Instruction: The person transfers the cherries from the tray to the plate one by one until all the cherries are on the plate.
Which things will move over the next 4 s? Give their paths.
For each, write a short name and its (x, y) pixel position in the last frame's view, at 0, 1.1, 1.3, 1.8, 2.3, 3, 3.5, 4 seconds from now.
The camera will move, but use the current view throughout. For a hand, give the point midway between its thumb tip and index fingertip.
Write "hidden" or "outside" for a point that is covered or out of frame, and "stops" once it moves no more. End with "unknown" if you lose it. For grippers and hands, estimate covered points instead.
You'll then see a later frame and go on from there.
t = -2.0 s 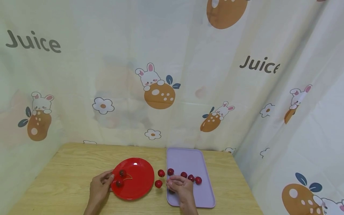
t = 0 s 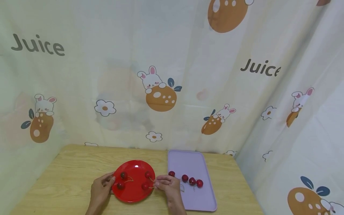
pair of red cherries on joined stems: (147, 181) (140, 179) (140, 179) (138, 181) (136, 181) (135, 183) (134, 182) (132, 182)
right hand: (162, 177) (156, 174) (155, 175) (153, 176) (151, 176) (148, 177) stops

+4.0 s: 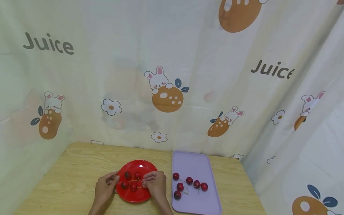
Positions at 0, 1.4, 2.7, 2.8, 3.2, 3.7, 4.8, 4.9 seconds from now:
right hand: (150, 177) (150, 177) (190, 176) (192, 177) (194, 182) (193, 184) (192, 181) (193, 181)

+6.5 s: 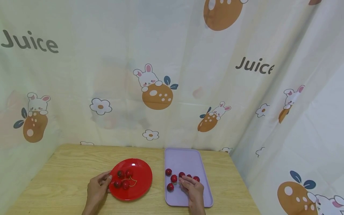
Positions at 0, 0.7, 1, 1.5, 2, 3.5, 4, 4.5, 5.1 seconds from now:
pair of cherries, one darker, on joined stems: (173, 183) (172, 183) (172, 182) (172, 182) (172, 181) (166, 180) (161, 179) (156, 178) (149, 179)
right hand: (186, 175) (186, 174) (186, 175) (186, 174) (186, 174) (181, 172) (176, 172) (172, 170) (165, 172)

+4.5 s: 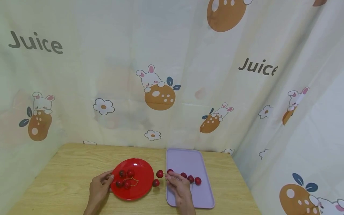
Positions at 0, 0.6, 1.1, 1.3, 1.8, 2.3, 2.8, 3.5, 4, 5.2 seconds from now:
pair of cherries, one darker, on joined stems: (158, 179) (151, 180) (146, 181) (145, 182) (141, 183) (141, 183) (141, 184) (138, 183) stops
right hand: (174, 171) (167, 172) (162, 174) (161, 174) (157, 174) (156, 174) (155, 175) (153, 174) (152, 174) (158, 174)

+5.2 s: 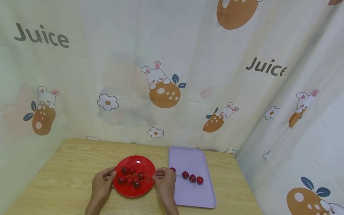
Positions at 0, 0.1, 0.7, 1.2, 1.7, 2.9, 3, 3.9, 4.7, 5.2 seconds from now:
right hand: (160, 172) (162, 171) (174, 169) (186, 172) (199, 176) (199, 182) (199, 181) (204, 182) (207, 179) (210, 178)

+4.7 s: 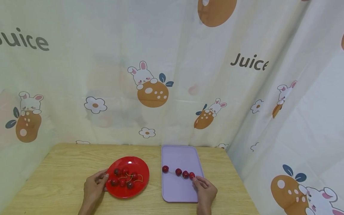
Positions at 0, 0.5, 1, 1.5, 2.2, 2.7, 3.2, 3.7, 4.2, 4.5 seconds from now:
single red cherry: (192, 176) (191, 177) (191, 176) (188, 175) (184, 174) (179, 174) (176, 174) (172, 176) (166, 175) (162, 175)
right hand: (200, 174) (202, 174) (203, 173) (200, 172) (196, 171) (191, 172) (188, 172) (185, 173) (179, 173) (174, 172)

